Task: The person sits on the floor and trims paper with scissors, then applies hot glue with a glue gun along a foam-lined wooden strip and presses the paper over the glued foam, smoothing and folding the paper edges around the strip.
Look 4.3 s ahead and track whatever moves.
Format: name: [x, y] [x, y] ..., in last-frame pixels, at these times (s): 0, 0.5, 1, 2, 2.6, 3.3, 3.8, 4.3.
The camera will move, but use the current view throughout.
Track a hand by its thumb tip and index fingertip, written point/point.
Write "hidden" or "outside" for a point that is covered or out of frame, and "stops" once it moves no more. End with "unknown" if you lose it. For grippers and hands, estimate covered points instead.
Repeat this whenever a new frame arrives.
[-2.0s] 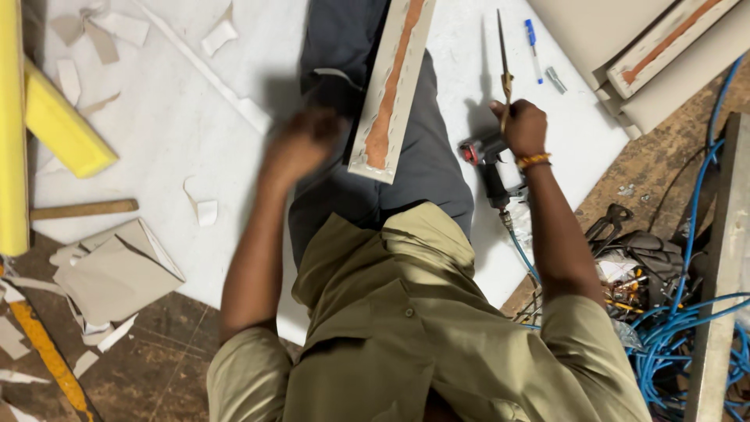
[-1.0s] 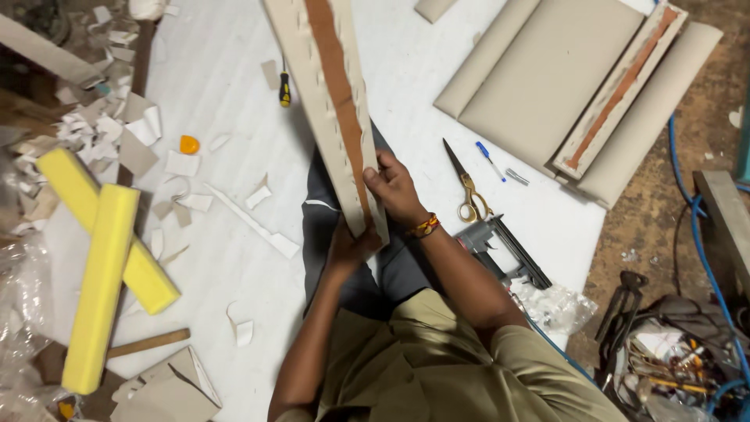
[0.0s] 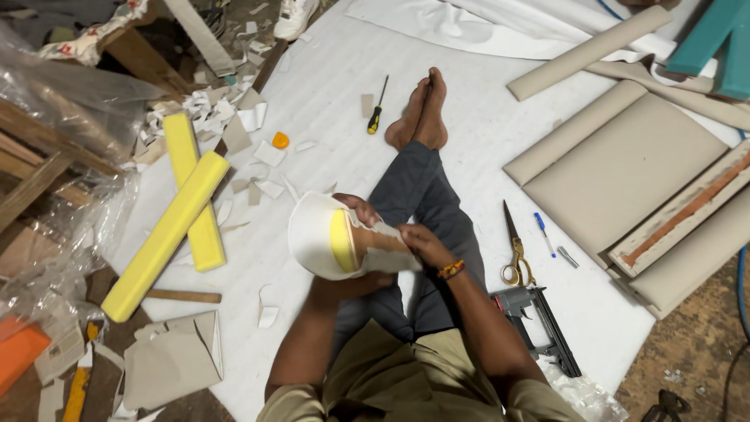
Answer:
beige-covered foam-lined wooden strip: [357, 240] [409, 238] [497, 266] [471, 296] [467, 298] [467, 291] [467, 291] [448, 329]
left hand: [385, 277]/[354, 202] [400, 247]/[390, 215] [480, 267]/[483, 245] [526, 367]/[527, 359] [531, 421]/[524, 366] [532, 414]/[526, 364] [540, 414]/[518, 346] [452, 334]/[454, 275]
right hand: [392, 224]/[380, 229] [413, 254]/[413, 230] [572, 329]/[618, 298] [548, 391]/[574, 388] [554, 394]/[551, 381] [546, 367]/[549, 365] [523, 338]/[528, 345] [464, 288]/[461, 298]

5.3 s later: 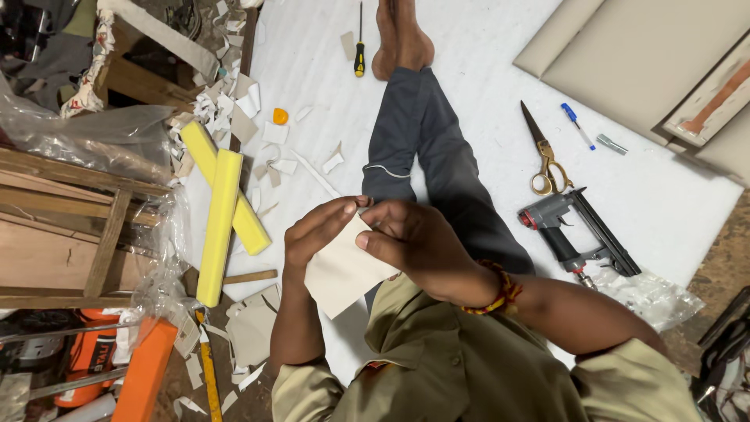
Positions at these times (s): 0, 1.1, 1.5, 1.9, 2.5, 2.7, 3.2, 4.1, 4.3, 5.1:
beige-covered foam-lined wooden strip: [349, 260] [354, 243] [364, 249] [357, 237] [360, 171] [373, 177] [375, 177] [392, 171] [394, 171] [400, 170]
left hand: [361, 225]/[359, 203] [370, 238]/[362, 200] [374, 243]/[378, 205] [369, 239]/[370, 199] [360, 176]/[370, 128] [373, 179]/[374, 134] [404, 196]/[393, 166] [393, 157]/[411, 168] [405, 156]/[407, 169] [398, 144]/[405, 136]
right hand: [364, 241]/[363, 229] [368, 211]/[379, 219] [385, 228]/[403, 234] [375, 212]/[388, 210] [371, 174]/[382, 181] [379, 182]/[389, 188] [391, 205]/[400, 205] [399, 157]/[396, 143] [404, 161]/[400, 141] [529, 236]/[560, 226]

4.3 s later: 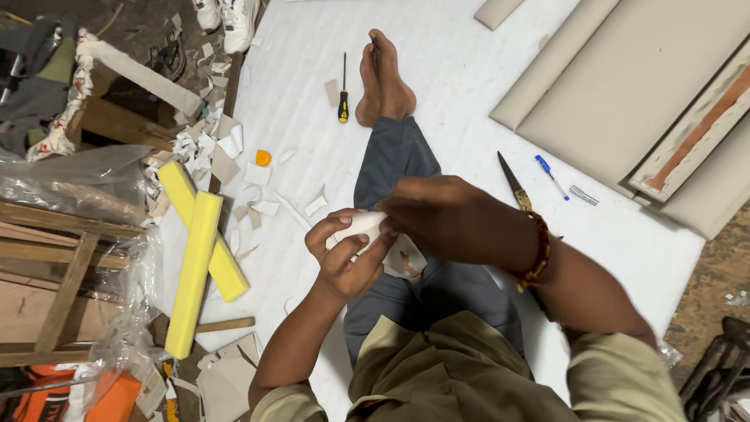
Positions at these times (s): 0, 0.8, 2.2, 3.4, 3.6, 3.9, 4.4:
beige-covered foam-lined wooden strip: [377, 238] [384, 233] [381, 233] [365, 246] [371, 244] [359, 254] [382, 235]
grey pneumatic staple gun: [556, 277] [550, 274] [443, 273] [542, 297] [515, 320] stops
left hand: [388, 220]/[391, 233] [381, 204]/[388, 202] [385, 222]/[389, 219] [340, 233]/[329, 183] [339, 215]/[346, 181] [343, 214]/[350, 182] [368, 205]/[373, 176]
right hand: [388, 232]/[383, 213] [511, 283]/[540, 274] [435, 309]/[440, 291] [525, 297]/[528, 285] [484, 274]/[504, 249] [367, 227]/[337, 204] [378, 211]/[338, 182]

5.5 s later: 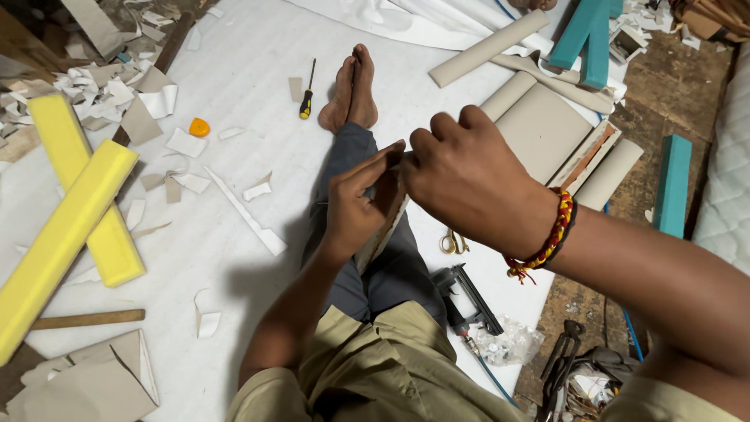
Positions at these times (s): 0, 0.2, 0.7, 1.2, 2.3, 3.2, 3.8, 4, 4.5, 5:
beige-covered foam-lined wooden strip: [388, 211] [388, 210] [396, 210] [392, 208] [384, 199] [406, 194] [396, 200] [386, 191] [377, 195] [379, 201]
left hand: [399, 179]/[398, 147] [394, 173]/[396, 144] [392, 184]/[402, 160] [380, 182]/[393, 160] [374, 185]/[381, 175] [391, 181]/[390, 161] [398, 189]/[392, 156] [378, 178]/[374, 150] [358, 181]/[354, 149] [362, 183]/[357, 148]
right hand: [419, 176]/[423, 163] [426, 178]/[428, 169] [437, 158]/[417, 215] [416, 181]/[407, 193] [390, 218]/[380, 227] [420, 215]/[406, 224] [396, 229]/[385, 226] [379, 213]/[368, 226] [441, 285]/[455, 286] [453, 297]/[465, 293]

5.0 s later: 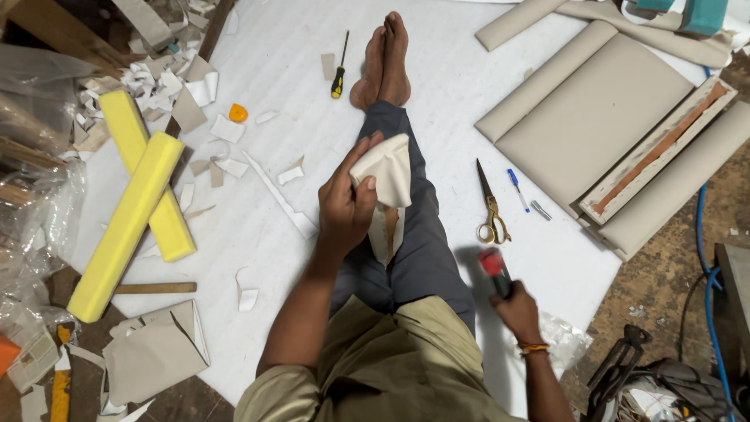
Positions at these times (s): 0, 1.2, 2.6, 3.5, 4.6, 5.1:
beige-covered foam-lined wooden strip: [387, 197] [385, 196] [395, 200] [390, 194] [362, 175] [271, 129]
grey pneumatic staple gun: [498, 278] [439, 250] [490, 263] [456, 251] [510, 285] [490, 267]
left hand: [367, 177]/[364, 139] [384, 180]/[372, 141] [406, 196]/[410, 186] [407, 192]/[406, 180] [345, 148]/[342, 111] [168, 199]/[118, 183]
right hand: [488, 290]/[503, 286] [426, 291]/[431, 276] [464, 301]/[468, 281] [443, 289]/[451, 270] [480, 292]/[493, 286] [488, 220]/[492, 208]

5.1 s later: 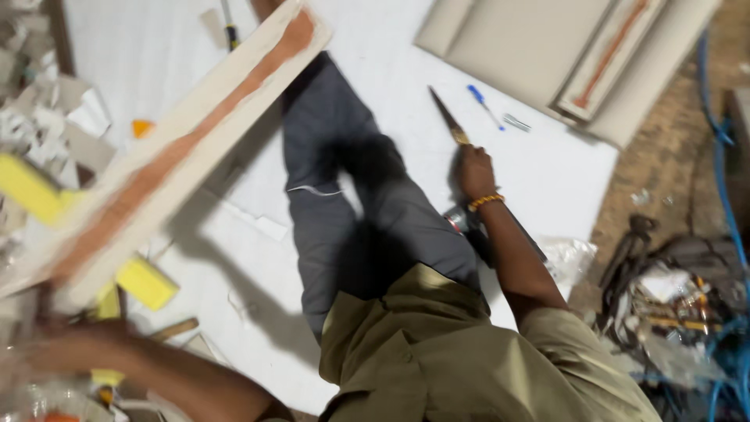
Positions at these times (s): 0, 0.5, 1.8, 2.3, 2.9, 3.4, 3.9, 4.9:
beige-covered foam-lined wooden strip: [176, 152] [353, 147] [366, 169] [367, 171] [366, 169] [366, 161] [372, 160] [368, 169]
brass-handled scissors: [459, 135] [458, 148] [443, 250] [451, 250] [454, 246] [419, 235] [421, 232] [469, 159]
left hand: [100, 285]/[34, 295] [359, 263]/[343, 247] [393, 226]/[382, 224] [393, 220]/[384, 217] [390, 221]/[374, 215] [398, 223]/[379, 218] [410, 220]/[396, 206] [258, 180]/[247, 171]
right hand: [460, 154]/[461, 139] [454, 166]/[467, 176] [457, 270]/[481, 257] [465, 270]/[488, 259] [469, 270]/[498, 253] [440, 254]/[461, 233] [446, 240]/[467, 229] [468, 178]/[491, 189]

